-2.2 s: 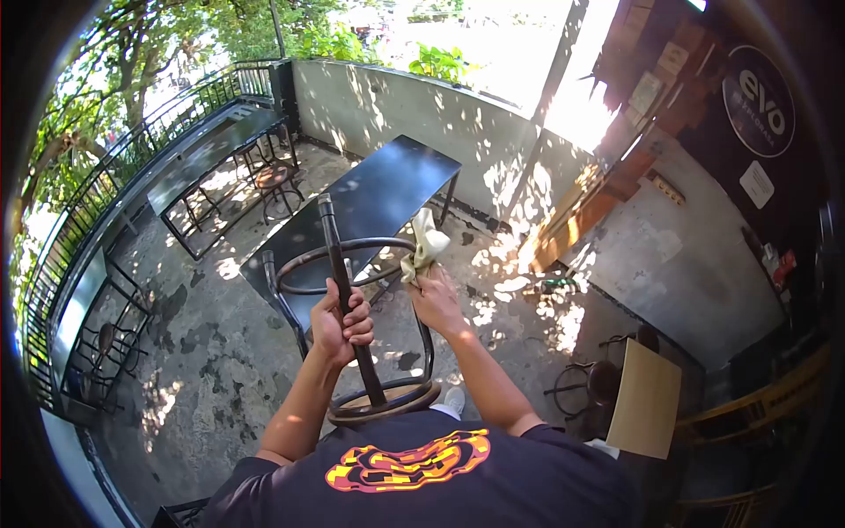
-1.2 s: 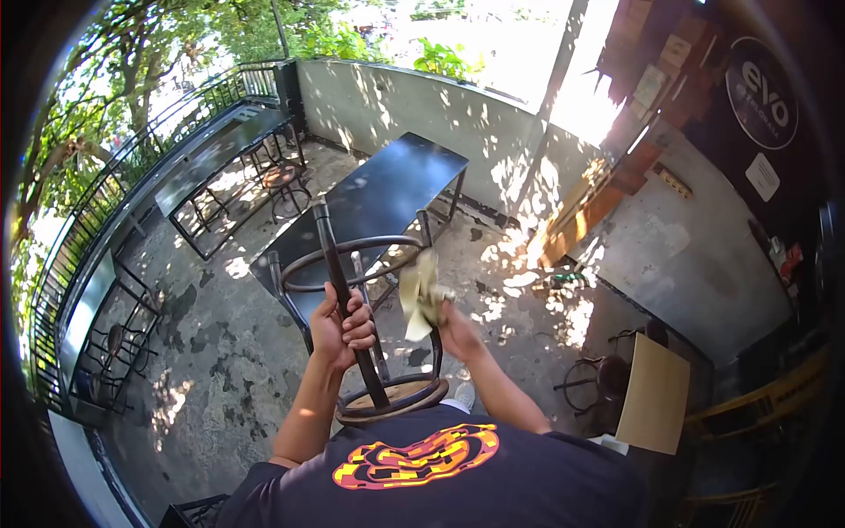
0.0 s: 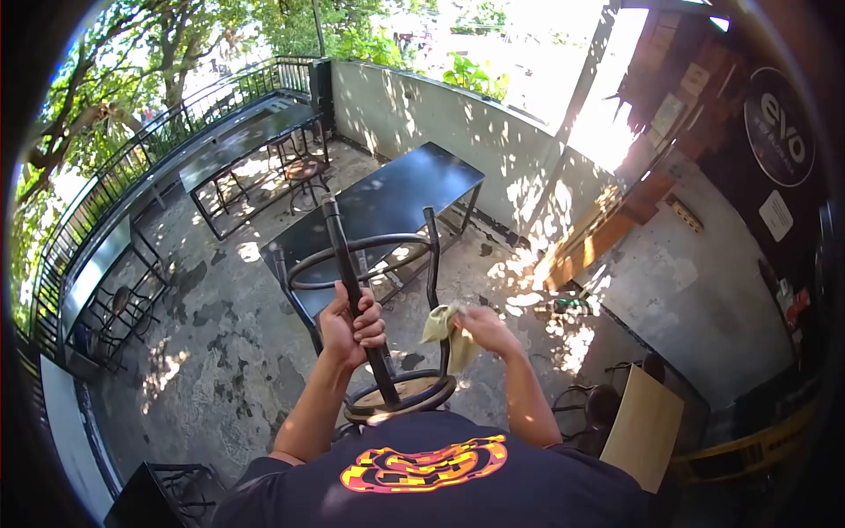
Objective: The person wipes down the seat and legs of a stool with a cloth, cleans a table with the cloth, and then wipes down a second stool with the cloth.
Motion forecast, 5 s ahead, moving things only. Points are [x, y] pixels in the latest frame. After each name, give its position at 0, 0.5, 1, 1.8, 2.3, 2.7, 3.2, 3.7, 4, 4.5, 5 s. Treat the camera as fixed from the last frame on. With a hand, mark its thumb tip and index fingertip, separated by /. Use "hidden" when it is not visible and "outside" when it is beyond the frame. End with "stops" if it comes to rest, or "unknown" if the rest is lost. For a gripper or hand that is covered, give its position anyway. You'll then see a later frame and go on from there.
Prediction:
metal stool with round brown seat: [374, 321] [427, 356] [478, 381] [479, 388] [479, 393] [484, 392] [481, 398] [471, 414] [448, 407] [452, 415] [467, 417]
pale yellow cloth: [449, 333] [482, 387] [513, 329] [505, 352] [522, 358] [509, 366] [506, 372] [495, 393] [493, 404] [491, 429] [478, 444]
left hand: [337, 280]/[360, 309] [388, 314]/[410, 344] [446, 341]/[466, 373] unknown
right hand: [456, 318]/[450, 320] [492, 394]/[488, 389] [517, 351]/[511, 351] [512, 371]/[506, 368] [538, 357]/[526, 353] [524, 374]/[511, 374] [527, 372]/[514, 368] [519, 401]/[506, 396] [516, 406]/[503, 398] [520, 424]/[497, 415] [494, 443]/[470, 435]

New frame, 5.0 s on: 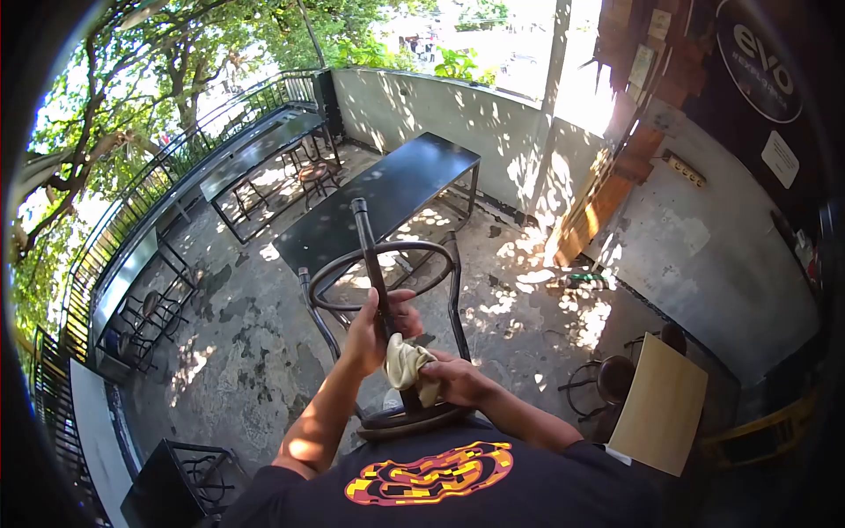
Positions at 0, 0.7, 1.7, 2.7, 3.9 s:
metal stool with round brown seat: [393, 333] [426, 333] [411, 333] [440, 328] [423, 335]
pale yellow cloth: [409, 366] [481, 291] [474, 372] [501, 283] [469, 341]
left hand: [370, 287]/[395, 299] [400, 285]/[417, 312] [378, 287]/[398, 311] [410, 284]/[426, 312] [384, 292]/[403, 315]
right hand: [424, 365]/[405, 358] [477, 321]/[476, 311] [486, 378]/[477, 376] [502, 300]/[501, 291] [504, 344]/[487, 338]

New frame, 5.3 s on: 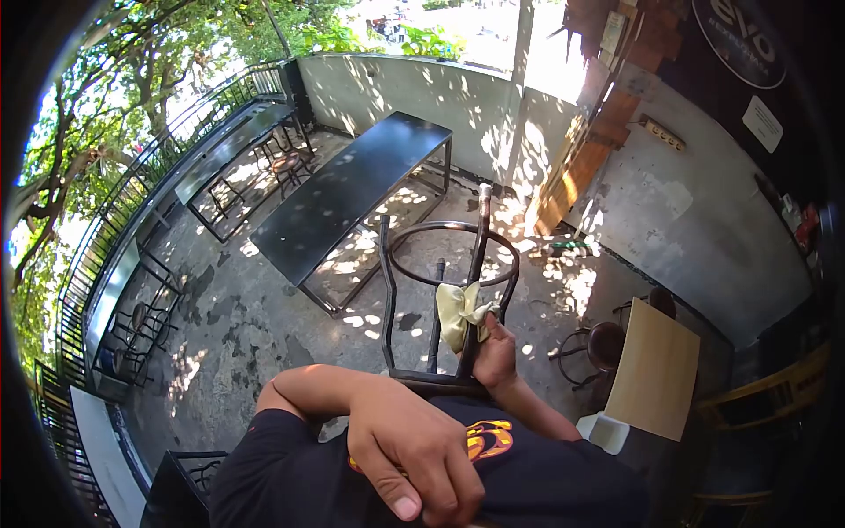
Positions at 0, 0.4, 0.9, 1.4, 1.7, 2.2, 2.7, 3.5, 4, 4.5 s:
metal stool with round brown seat: [446, 310] [438, 311] [437, 311] [423, 308] [416, 307] [396, 315] [404, 313] [420, 308] [391, 311] [425, 308]
pale yellow cloth: [459, 313] [450, 313] [447, 313] [438, 325] [471, 344] [455, 313] [468, 269] [477, 280] [458, 344] [439, 351]
left hand: [394, 521]/outside outside [440, 271]/[440, 258] [418, 252]/[435, 278] [402, 251]/[419, 278] [377, 264]/[393, 289] [390, 262]/[407, 291] [396, 256]/[411, 285] [353, 269]/[373, 292] [335, 271]/[330, 272]
right hand: [492, 314]/[469, 306] [482, 314]/[463, 307] [468, 314]/[449, 307] [447, 355]/[435, 337] [486, 332]/[480, 329] [462, 324]/[464, 322] [475, 267]/[469, 271] [497, 263]/[486, 269] [481, 329]/[463, 328] [459, 334]/[441, 335]

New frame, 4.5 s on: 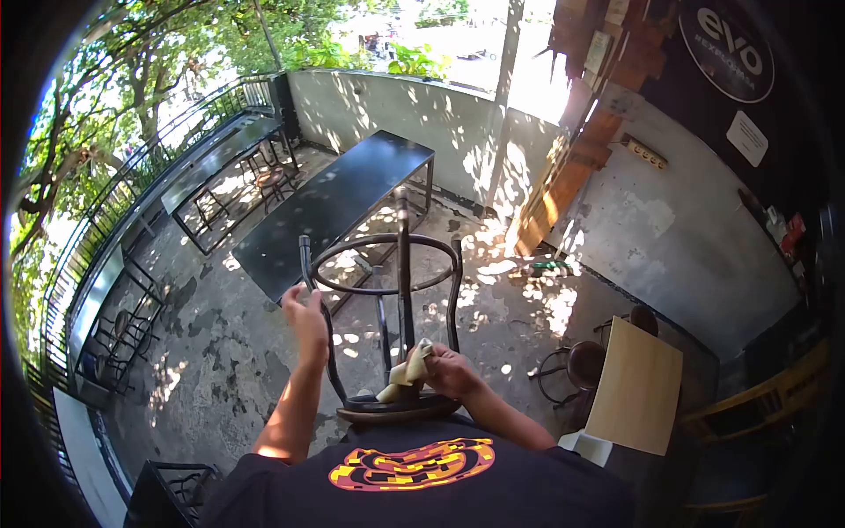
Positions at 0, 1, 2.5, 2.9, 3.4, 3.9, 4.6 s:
metal stool with round brown seat: [393, 330] [372, 325] [368, 326] [377, 328] [395, 325] [390, 322] [388, 323]
pale yellow cloth: [407, 372] [425, 329] [420, 344] [435, 351] [394, 357] [516, 264] [468, 314]
left hand: [308, 291]/[304, 291] [346, 271]/[366, 292] [330, 276]/[351, 299] [300, 290]/[320, 304] [354, 284]/[390, 295] [358, 284]/[378, 307] [349, 286]/[369, 309]
right hand: [427, 356]/[410, 357] [447, 339]/[443, 332] [455, 332]/[440, 327] [461, 343]/[441, 337] [396, 364]/[387, 357] [493, 294]/[492, 281] [474, 308]/[473, 307]

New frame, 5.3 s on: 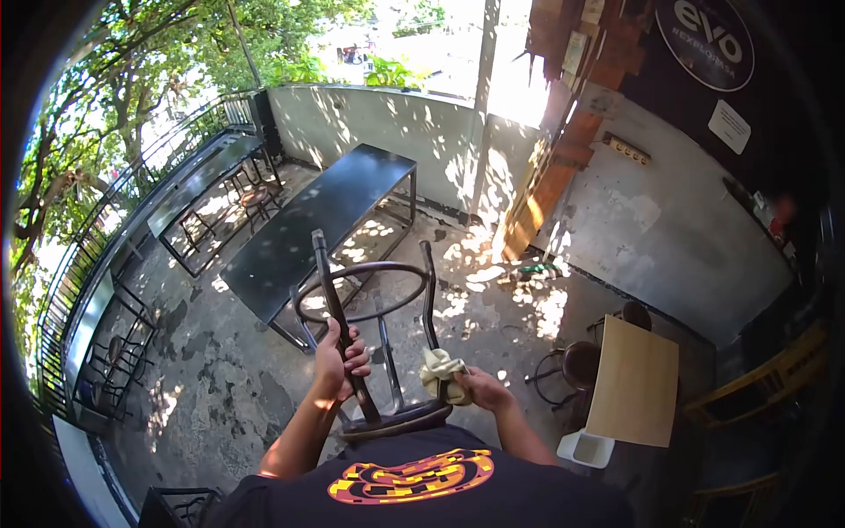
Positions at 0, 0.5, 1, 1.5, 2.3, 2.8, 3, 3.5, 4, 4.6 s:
metal stool with round brown seat: [376, 346] [387, 340] [385, 315] [355, 338] [377, 332] [331, 343] [357, 366] [365, 374] [384, 355] [383, 371]
pale yellow cloth: [442, 374] [450, 368] [446, 357] [445, 326] [313, 375] [403, 354] [379, 294] [436, 353] [382, 379] [414, 319]
left hand: [329, 316]/[351, 336] [320, 315]/[343, 334] [332, 360]/[373, 365] [359, 382]/[366, 392] [328, 346]/[334, 334] [291, 334]/[308, 324] [323, 352]/[341, 344] [320, 360]/[336, 352] [334, 345]/[359, 337] [343, 355]/[363, 347]
right hand: [457, 375]/[444, 377] [462, 367]/[450, 368] [473, 342]/[453, 340] [457, 325]/[447, 319] [356, 424]/[338, 418] [417, 357]/[408, 343] [393, 330]/[389, 311] [434, 360]/[440, 368] [413, 390]/[401, 372] [421, 339]/[413, 325]

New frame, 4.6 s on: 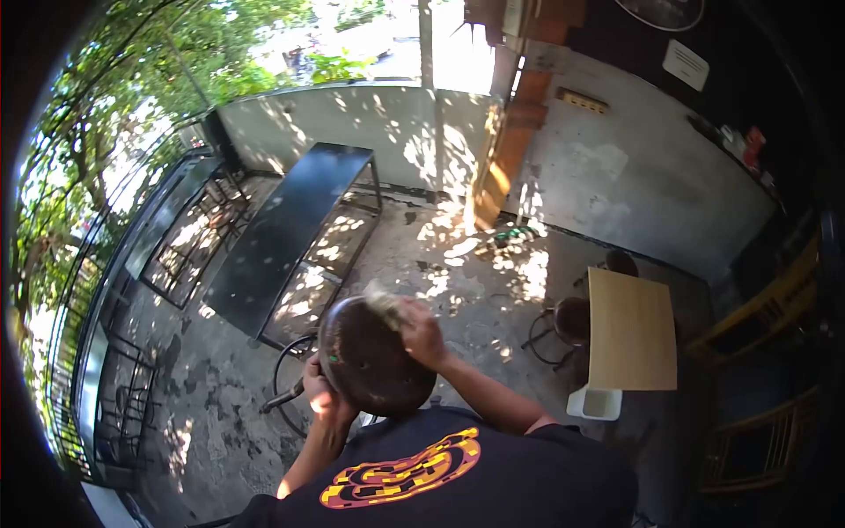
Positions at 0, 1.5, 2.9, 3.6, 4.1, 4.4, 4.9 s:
metal stool with round brown seat: [363, 362] [320, 334] [323, 244] [363, 217] [377, 236] [383, 251] [332, 235]
pale yellow cloth: [384, 305] [418, 342] [344, 290] [373, 247] [380, 265] [388, 283] [306, 266]
left hand: [322, 354]/[339, 342] [291, 342]/[309, 331] [273, 287]/[274, 292] [299, 256]/[294, 250] [301, 257]/[300, 248] [300, 257]/[300, 252] [278, 311]/[287, 316]
right hand: [395, 324]/[384, 311] [417, 334]/[408, 335] [344, 268]/[352, 268] [373, 228]/[375, 236] [389, 249]/[387, 258] [396, 269]/[397, 273] [313, 255]/[307, 260]

